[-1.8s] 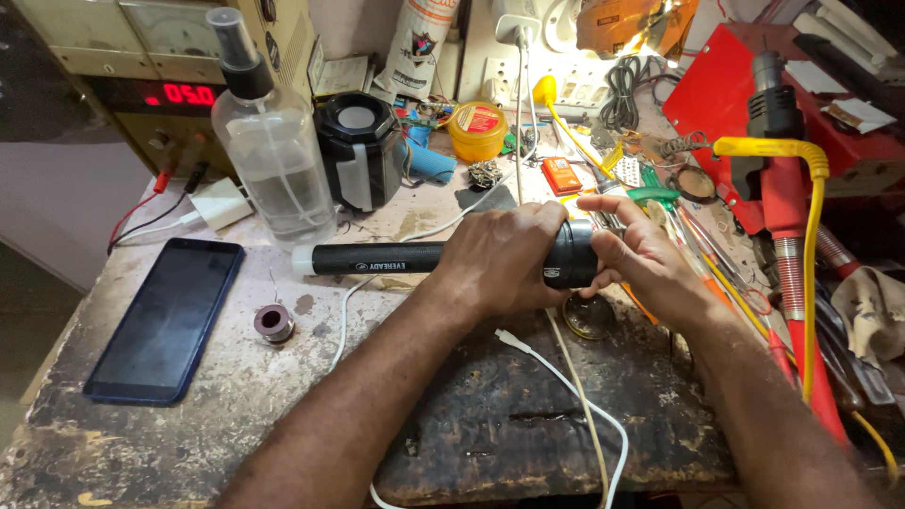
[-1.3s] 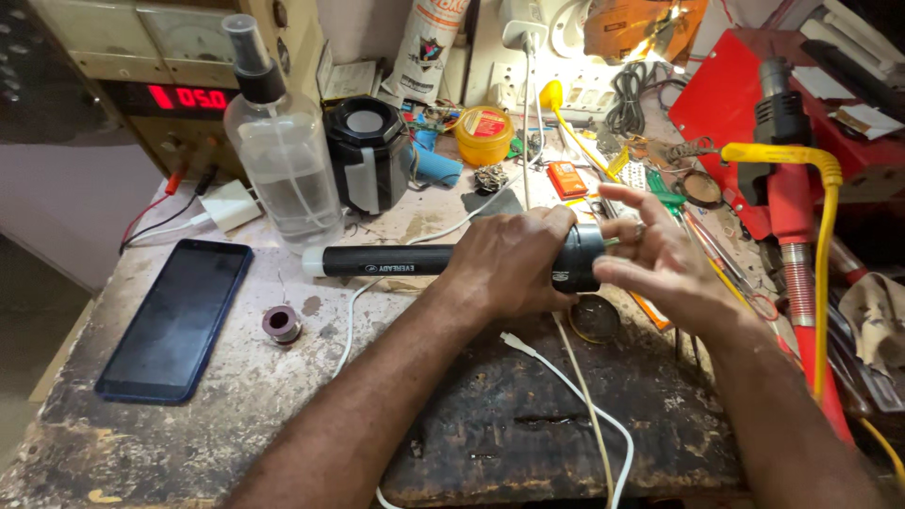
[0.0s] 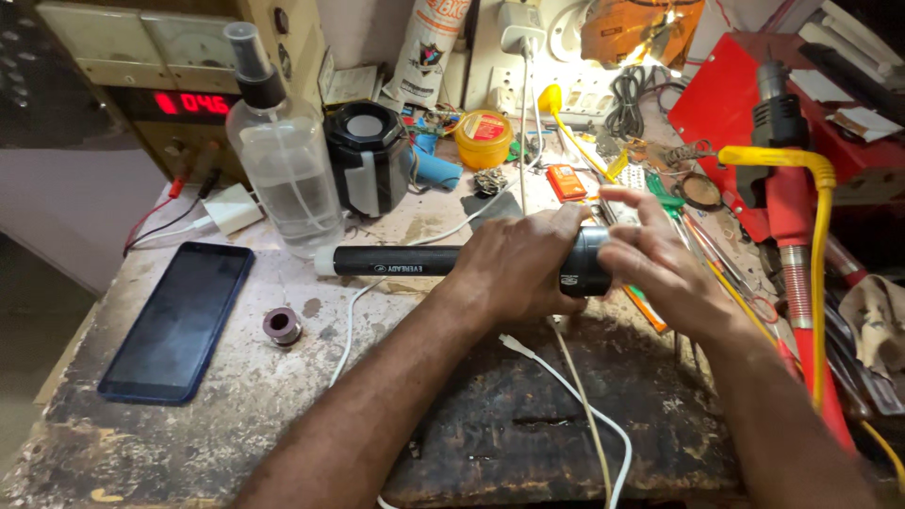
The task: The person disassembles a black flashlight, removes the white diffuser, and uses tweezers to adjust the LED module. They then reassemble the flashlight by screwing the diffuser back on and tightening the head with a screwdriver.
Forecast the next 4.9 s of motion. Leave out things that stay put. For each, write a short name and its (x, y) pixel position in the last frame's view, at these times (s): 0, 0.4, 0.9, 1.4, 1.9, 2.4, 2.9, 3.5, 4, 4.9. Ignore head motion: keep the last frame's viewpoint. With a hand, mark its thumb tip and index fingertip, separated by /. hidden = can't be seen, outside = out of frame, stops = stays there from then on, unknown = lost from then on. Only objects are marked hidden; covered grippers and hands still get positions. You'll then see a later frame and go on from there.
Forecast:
black flashlight with white end cap: (464, 260) (464, 262) (498, 292) (515, 290) (614, 264) (603, 250) (614, 254) (623, 246) (604, 247) (539, 195)
left hand: (577, 306)/(573, 225) (575, 309)/(574, 177) (578, 313)/(565, 274) (590, 299)/(567, 251) (606, 286)/(622, 267) (589, 220)/(614, 287) (610, 239)/(622, 277) (634, 282)/(632, 268) (587, 225)/(638, 254) (585, 210)/(567, 181)
right hand: (610, 256)/(605, 203) (603, 253)/(597, 210) (691, 249)/(612, 211) (682, 220)/(623, 215) (781, 181)/(665, 172) (646, 223)/(606, 190) (660, 224)/(612, 189) (658, 214)/(633, 186) (629, 236)/(614, 196) (681, 204)/(671, 197)

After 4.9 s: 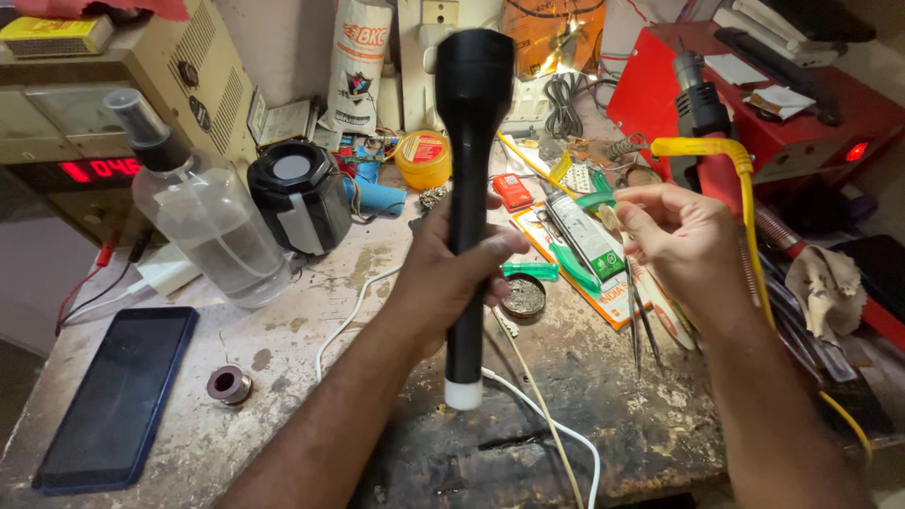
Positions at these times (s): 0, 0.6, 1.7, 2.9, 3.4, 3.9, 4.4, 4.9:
black flashlight with white end cap: (468, 223) (416, 220) (430, 222) (445, 227) (440, 230) (448, 226) stops
green-handled screwdriver: (509, 270) (508, 272) (517, 243) (496, 240) (501, 252) (513, 246) stops
left hand: (513, 235)/(497, 204) (461, 211)/(451, 208) (472, 233)/(457, 226) (480, 241)/(460, 235) (471, 244)/(459, 238) (470, 244)/(456, 232) (470, 246)/(456, 236) (462, 245)/(445, 243)
right hand: (618, 209)/(611, 200) (540, 276)/(523, 253) (510, 256)/(505, 225) (512, 260)/(508, 230) (502, 266)/(497, 226) (517, 258)/(511, 231) (509, 262)/(500, 239) (521, 252)/(502, 227)

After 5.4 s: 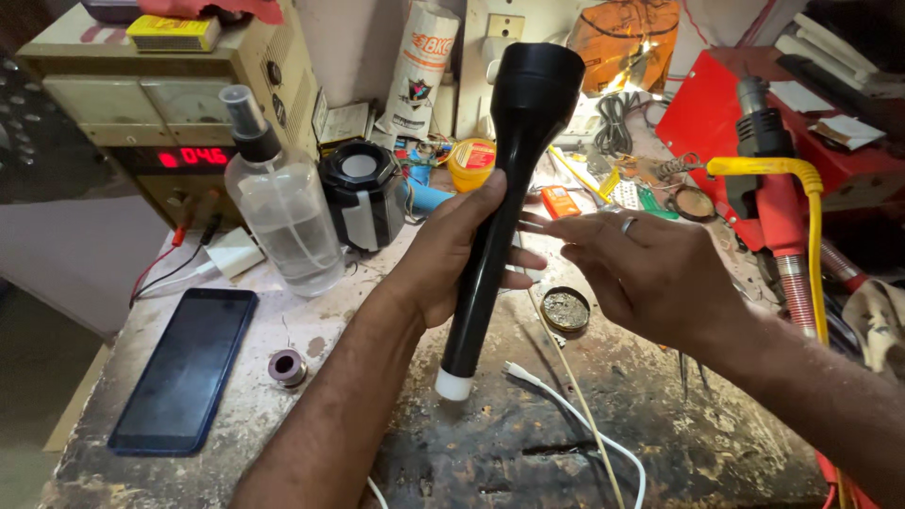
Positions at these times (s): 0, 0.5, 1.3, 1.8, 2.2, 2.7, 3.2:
black flashlight with white end cap: (496, 223) (497, 238) (513, 249) (514, 254) (523, 260) (525, 253) (486, 204)
green-handled screwdriver: (577, 245) (589, 260) (599, 283) (605, 282) (616, 287) (610, 281) (612, 321)
left hand: (484, 184)/(520, 209) (544, 202)/(527, 233) (562, 219)/(544, 251) (565, 224)/(544, 251) (576, 227)/(551, 255) (572, 236)/(554, 245) (461, 165)/(501, 182)
right hand: (566, 258)/(554, 230) (557, 254)/(542, 238) (569, 282)/(559, 262) (579, 266)/(569, 248) (586, 293)/(576, 261) (578, 276)/(562, 273) (589, 328)/(584, 301)

